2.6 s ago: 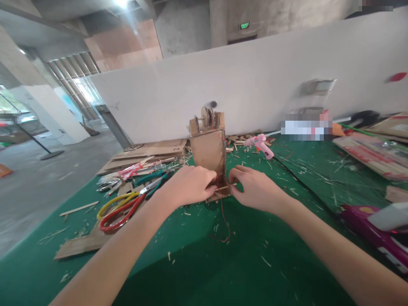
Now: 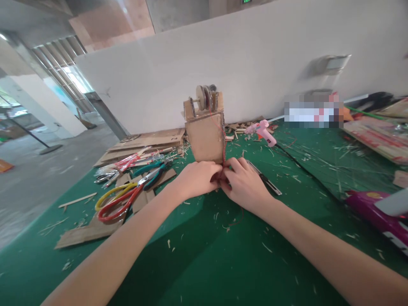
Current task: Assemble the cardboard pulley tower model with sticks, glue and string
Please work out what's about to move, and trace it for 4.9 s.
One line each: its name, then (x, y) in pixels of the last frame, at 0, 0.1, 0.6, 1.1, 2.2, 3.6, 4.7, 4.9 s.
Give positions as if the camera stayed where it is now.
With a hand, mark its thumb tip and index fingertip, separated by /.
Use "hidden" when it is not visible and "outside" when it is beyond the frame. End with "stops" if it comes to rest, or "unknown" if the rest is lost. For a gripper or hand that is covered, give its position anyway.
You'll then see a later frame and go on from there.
thin red string: (222, 180) (222, 181) (221, 176) (223, 177) (224, 177) (221, 173) stops
left hand: (215, 181)/(215, 181) (215, 181)/(215, 181) (215, 182)/(214, 180) (216, 181)/(215, 182) (222, 182)/(215, 181) (215, 185)/(210, 187) (224, 185)/(212, 186) (223, 184)/(214, 186)
right hand: (225, 179)/(226, 180) (224, 179)/(225, 179) (224, 180)/(223, 181) (224, 183)/(226, 183) (230, 185)/(229, 186) (223, 182)/(223, 182) (223, 191)/(227, 183) (229, 187)/(231, 185)

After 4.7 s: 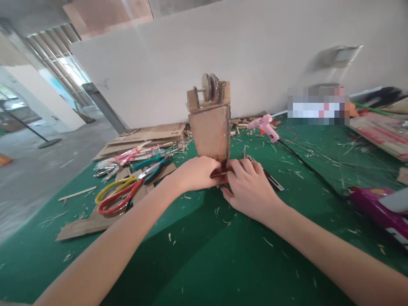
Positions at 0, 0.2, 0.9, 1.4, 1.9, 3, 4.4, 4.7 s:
thin red string: (226, 165) (226, 167) (226, 170) (226, 187) (225, 188) (232, 197) (235, 187) (229, 192)
left hand: (225, 180)/(213, 181) (225, 179)/(215, 182) (223, 180)/(216, 181) (219, 181)/(218, 182) (226, 178)/(220, 180) (224, 175)/(223, 179) (203, 146)/(209, 137) (203, 145)/(208, 136)
right hand: (224, 187)/(228, 178) (231, 182)/(232, 181) (237, 190)/(238, 193) (245, 204)/(240, 208) (240, 212)/(236, 218) (250, 227)/(247, 233) (250, 214)/(257, 221) (251, 226)/(257, 226)

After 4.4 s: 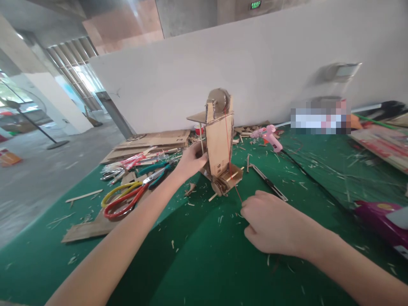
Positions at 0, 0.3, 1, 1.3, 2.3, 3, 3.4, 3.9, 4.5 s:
cardboard pulley tower model: (219, 144) (218, 144) (218, 141) (215, 142) (211, 137) (216, 137) stops
thin red string: (239, 196) (233, 200) (232, 204) (232, 207) (224, 211) stops
left hand: (208, 154)/(214, 146) (208, 153)/(213, 145) (232, 184)/(228, 190) (226, 194)/(230, 193) (218, 175)/(222, 175) (202, 178)/(201, 170) (211, 180)/(208, 168) (214, 178)/(209, 166) (210, 177)/(214, 170)
right hand: (255, 224)/(261, 232) (255, 236)/(261, 237) (254, 244)/(261, 243) (257, 245)/(264, 245) (242, 188)/(243, 193) (239, 169)/(235, 166) (238, 170)/(234, 169) (237, 170)/(233, 171) (237, 171)/(232, 172)

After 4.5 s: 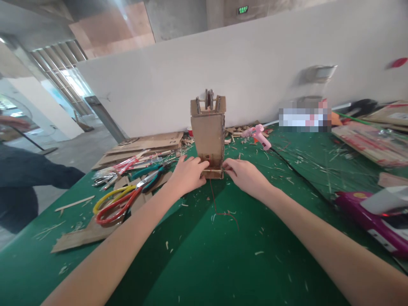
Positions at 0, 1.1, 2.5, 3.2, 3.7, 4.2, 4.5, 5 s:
left hand: (203, 177)/(206, 170) (202, 178)/(204, 172) (194, 178)/(195, 168) (198, 177)/(201, 172) (198, 179)/(199, 171) stops

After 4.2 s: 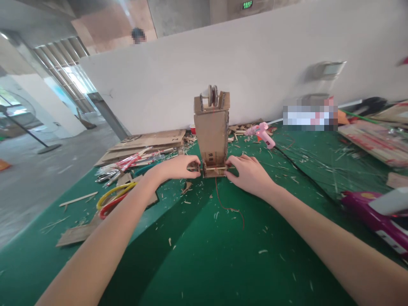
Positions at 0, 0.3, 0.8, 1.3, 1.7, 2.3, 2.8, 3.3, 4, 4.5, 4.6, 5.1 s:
left hand: (199, 176)/(200, 168) (201, 176)/(201, 168) (201, 177)/(201, 167) (200, 174)/(202, 165) (205, 176)/(207, 160) (197, 176)/(206, 168) (200, 175)/(204, 164) (202, 175)/(202, 162) (196, 176)/(197, 163) (199, 165)/(199, 160) (199, 172)/(200, 162) (200, 163)/(196, 172)
right hand: (228, 172)/(229, 168) (228, 172)/(228, 169) (227, 172)/(227, 170) (241, 169)/(236, 160) (255, 176)/(267, 176) (260, 153)/(271, 152) (264, 136)/(267, 135) (265, 140)/(266, 137) (264, 140)/(267, 136) (266, 141)/(268, 136) (266, 141)/(268, 136) (262, 140)/(265, 134)

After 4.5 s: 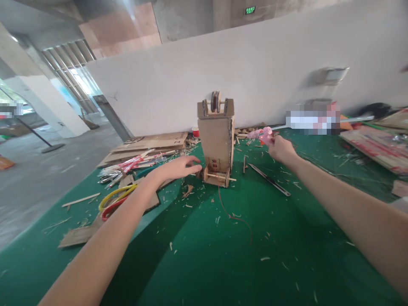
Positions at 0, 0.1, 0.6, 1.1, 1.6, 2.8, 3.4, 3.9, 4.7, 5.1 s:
left hand: (201, 169)/(201, 164) (200, 175)/(201, 166) (202, 167)/(197, 175) (200, 180)/(198, 178) (202, 179)/(195, 181) (199, 178)/(201, 172) (200, 168)/(202, 167) (207, 179)/(207, 173) stops
right hand: (268, 145)/(270, 140) (268, 145)/(270, 140) (264, 144)/(268, 139) (231, 183)/(227, 177) (231, 182)/(227, 177) (236, 176)/(232, 179) (236, 178)/(234, 177) stops

